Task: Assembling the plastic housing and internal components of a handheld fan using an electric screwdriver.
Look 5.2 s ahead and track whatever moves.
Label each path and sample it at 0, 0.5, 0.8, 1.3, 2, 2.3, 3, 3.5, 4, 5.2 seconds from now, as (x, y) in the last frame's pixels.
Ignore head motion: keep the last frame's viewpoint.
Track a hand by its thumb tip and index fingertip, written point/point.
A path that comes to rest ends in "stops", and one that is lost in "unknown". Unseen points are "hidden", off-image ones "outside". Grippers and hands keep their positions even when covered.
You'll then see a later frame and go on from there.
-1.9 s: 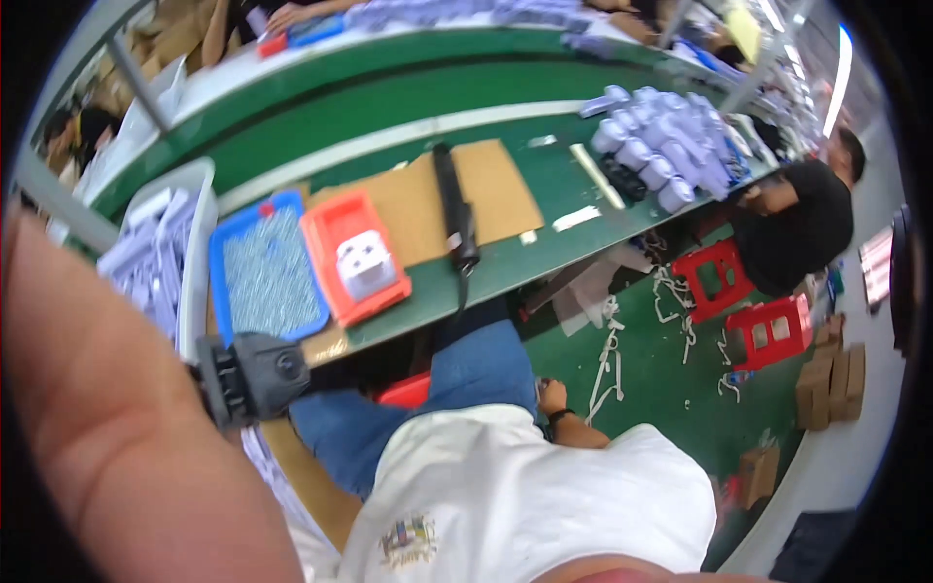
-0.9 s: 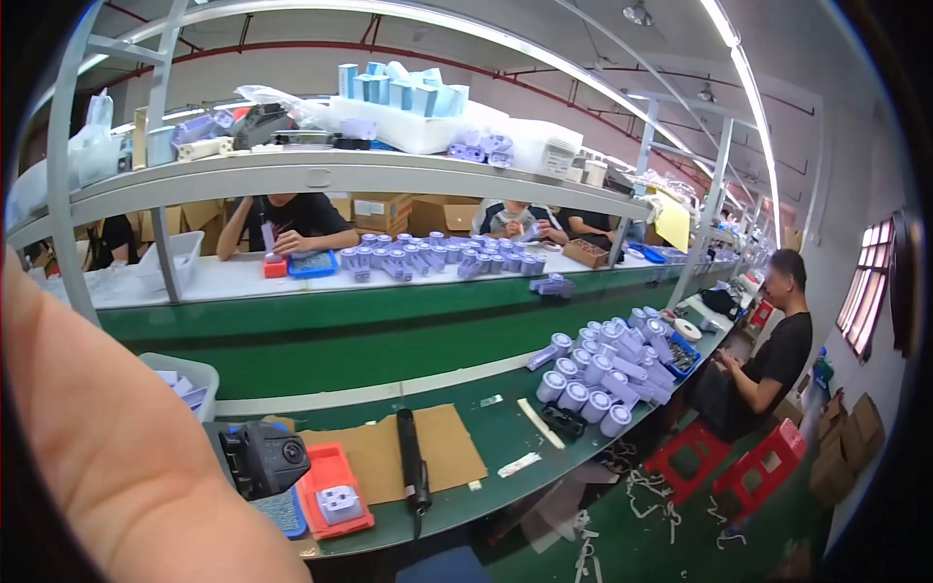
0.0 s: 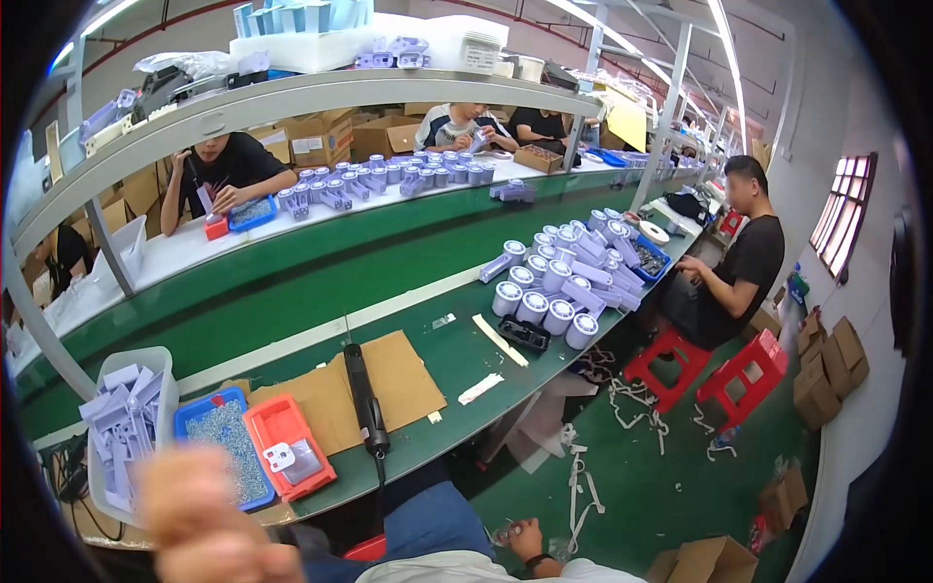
clear plastic water bottle: (504, 536) (521, 511) (497, 512) (464, 534) (488, 539) (479, 531) (490, 508) (496, 489) (493, 497) (429, 545)
white bottle cap: hidden (540, 519) (537, 497) (511, 529) (590, 512) (592, 507) hidden hidden hidden (471, 537)
left hand: (306, 558)/(230, 525) (524, 532)/(528, 493) (494, 532)/(489, 489) (464, 556)/(484, 514) (507, 540)/(499, 490) (501, 531)/(487, 501) (521, 502)/(476, 519) (533, 479)/(469, 513) (525, 486)/(470, 510) (431, 563)/(435, 525)
right hand: (511, 531)/(513, 527) (526, 518)/(533, 509) (521, 498)/(537, 499) (495, 553)/(485, 535) (588, 522)/(586, 494) (591, 514)/(589, 489) (580, 504)/(580, 482) (573, 495)/(576, 476) (574, 497)/(577, 477) (452, 551)/(456, 527)

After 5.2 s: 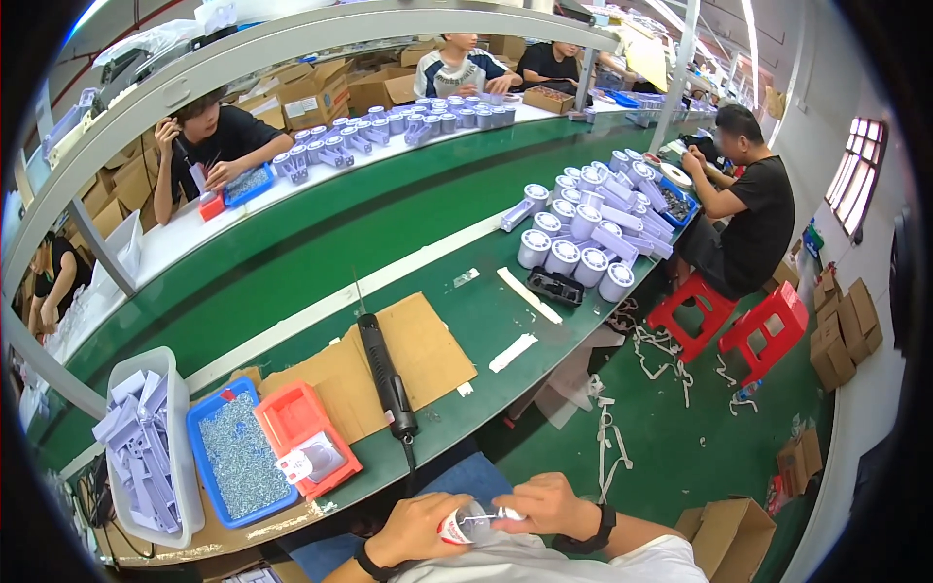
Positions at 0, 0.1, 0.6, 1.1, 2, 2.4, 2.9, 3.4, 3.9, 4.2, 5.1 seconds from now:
clear plastic water bottle: (466, 525) (468, 519) (463, 520) (479, 514) (535, 441) hidden hidden hidden hidden hidden hidden
white bottle cap: (510, 513) (511, 501) (501, 503) (521, 476) (551, 432) hidden hidden hidden hidden hidden hidden
left hand: (469, 542)/(471, 501) (472, 537)/(469, 498) (462, 541)/(464, 506) (477, 534)/(479, 496) (460, 521)/(458, 511) (412, 509)/(406, 504) (422, 510)/(408, 505) (426, 494)/(410, 494) outside unknown
right hand: (491, 529)/(494, 504) (487, 520)/(497, 499) (493, 524)/(517, 510) (498, 512)/(524, 502) (535, 439)/(551, 431) (506, 416)/(515, 404) (485, 422)/(488, 411) (497, 429)/(499, 418) (543, 404)/(546, 390) (537, 368)/(538, 356) (494, 362)/(496, 367)

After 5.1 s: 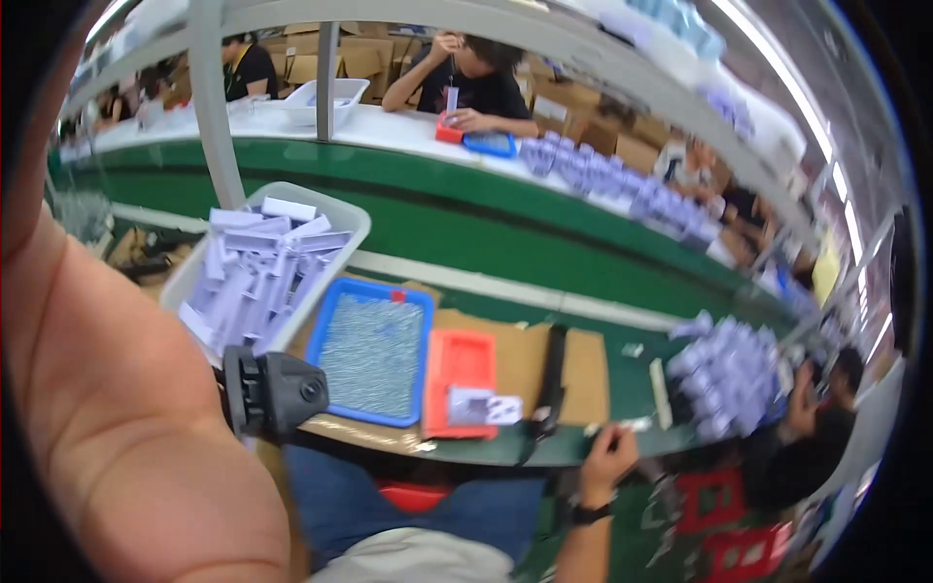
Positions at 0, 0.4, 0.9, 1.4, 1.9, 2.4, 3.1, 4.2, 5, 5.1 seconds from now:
right hand: (608, 425)/(605, 430) (607, 427)/(606, 431) (616, 431)/(614, 434) (615, 438)/(612, 440) (616, 446)/(613, 445) (615, 443)/(612, 444) (599, 427)/(614, 420) (634, 422)/(654, 410) (634, 436)/(647, 420) (629, 438)/(640, 417)

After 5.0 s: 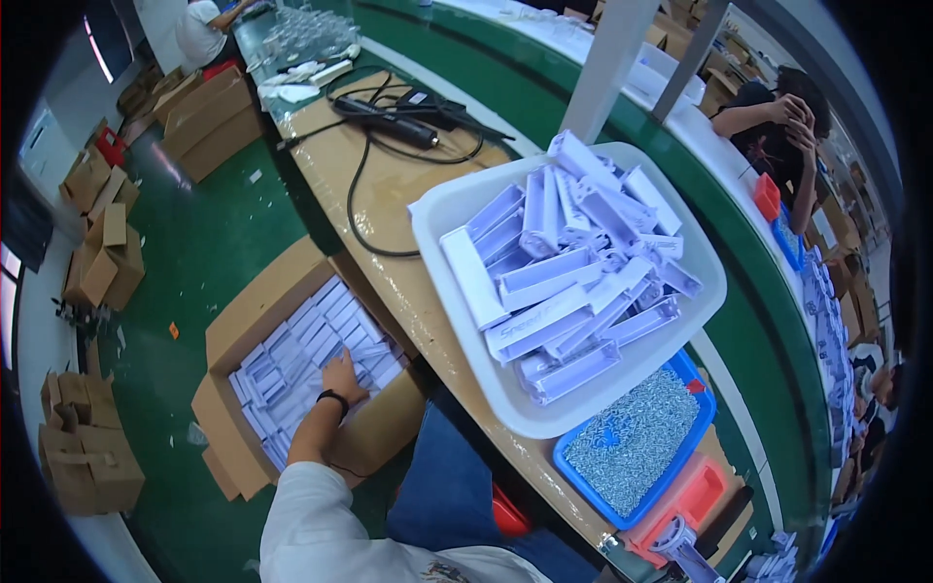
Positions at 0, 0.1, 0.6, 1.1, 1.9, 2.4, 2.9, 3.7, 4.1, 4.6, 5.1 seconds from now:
bunch of lavender handle shells: hidden hidden (342, 355) (297, 341) (265, 338) (491, 181) (616, 231) (563, 268) stops
left hand: (368, 395)/(341, 347) (364, 394)/(340, 347) (352, 387)/(324, 339) (318, 359)/(271, 329) (254, 350)/(252, 322) (506, 274)/(490, 112) (629, 254)/(613, 159) (365, 355)/(350, 329) (374, 327)/(339, 312) (381, 368)/(371, 334) (374, 378)/(361, 339)
right hand: outside outside/(706, 582) outside/(702, 579) (697, 578)/(702, 575) (699, 578)/(702, 574) (692, 576)/(698, 572) (690, 578)/(696, 574) (707, 579)/(707, 575) (708, 581)/(710, 576) outside/(711, 580) outside

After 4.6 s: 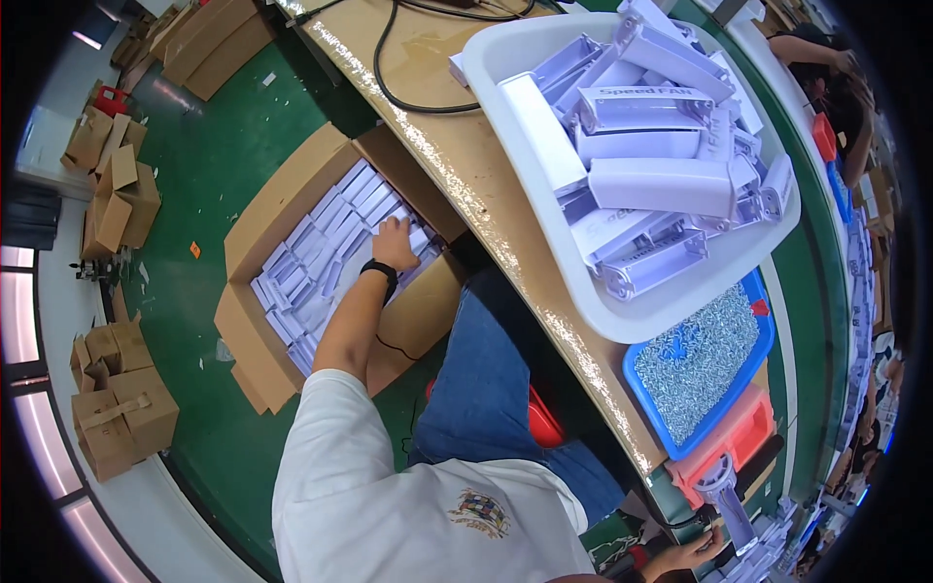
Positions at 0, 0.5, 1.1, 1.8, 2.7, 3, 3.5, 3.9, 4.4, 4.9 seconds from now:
bunch of lavender handle shells: hidden (412, 238) (403, 239) (392, 236) (765, 96) (730, 108) (668, 119) stops
left hand: (415, 256)/(404, 220) (407, 267)/(393, 227) (407, 268)/(391, 226) (393, 264)/(371, 227) (756, 138)/(748, 54) (732, 146)/(727, 58) (565, 12)/outside (355, 254)/(351, 245) (304, 281)/(290, 275) (310, 304)/(277, 273)
right hand: (713, 536)/(719, 531) (699, 537)/(709, 536) (696, 533)/(702, 530) (695, 531)/(703, 528) (698, 521)/(705, 519) (696, 522)/(703, 519) (705, 521)/(708, 519) (718, 522)/(721, 519) (722, 525)/(725, 522) (721, 533)/(733, 535)

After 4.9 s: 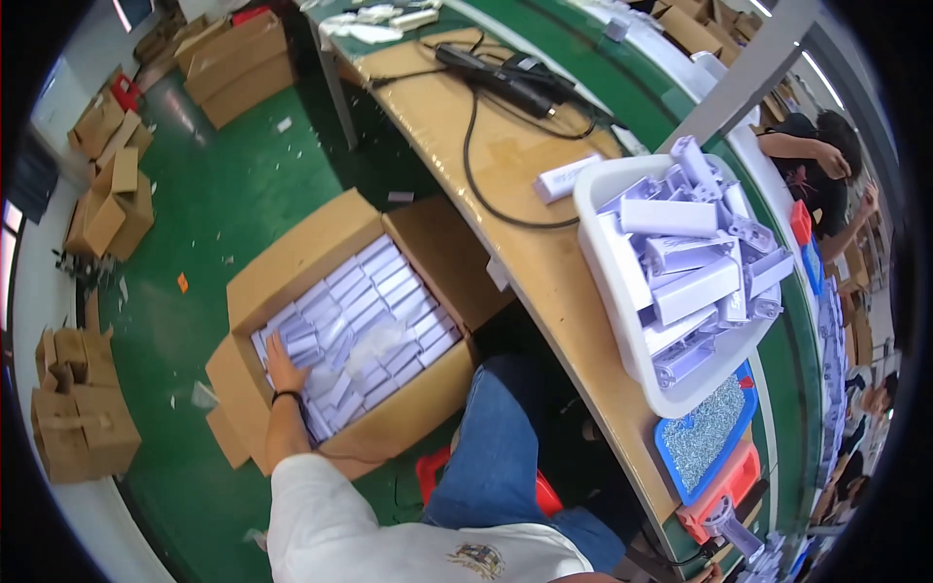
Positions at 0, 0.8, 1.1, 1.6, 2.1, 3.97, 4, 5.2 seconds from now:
lavender handheld fan assembly: (733, 531) (733, 531) (733, 531) (733, 531) (733, 531) (733, 531) (733, 531) (827, 454)
bunch of lavender handle shells: (296, 347) (312, 334) (308, 347) (302, 273) (739, 162) hidden hidden hidden
left hand: (307, 369)/(276, 333) (315, 363)/(299, 330) (307, 364)/(296, 336) (316, 314)/(298, 261) (721, 177)/(730, 132) (673, 517)/(707, 494) (672, 518)/(705, 494) (670, 520)/(692, 499)
right hand: (718, 568)/(728, 568) (706, 569)/(710, 566) (703, 567)/(706, 565) (696, 564)/(701, 561) (694, 562)/(698, 560) (713, 575)/(751, 551) (716, 573)/(753, 549) (821, 497)/(827, 501)

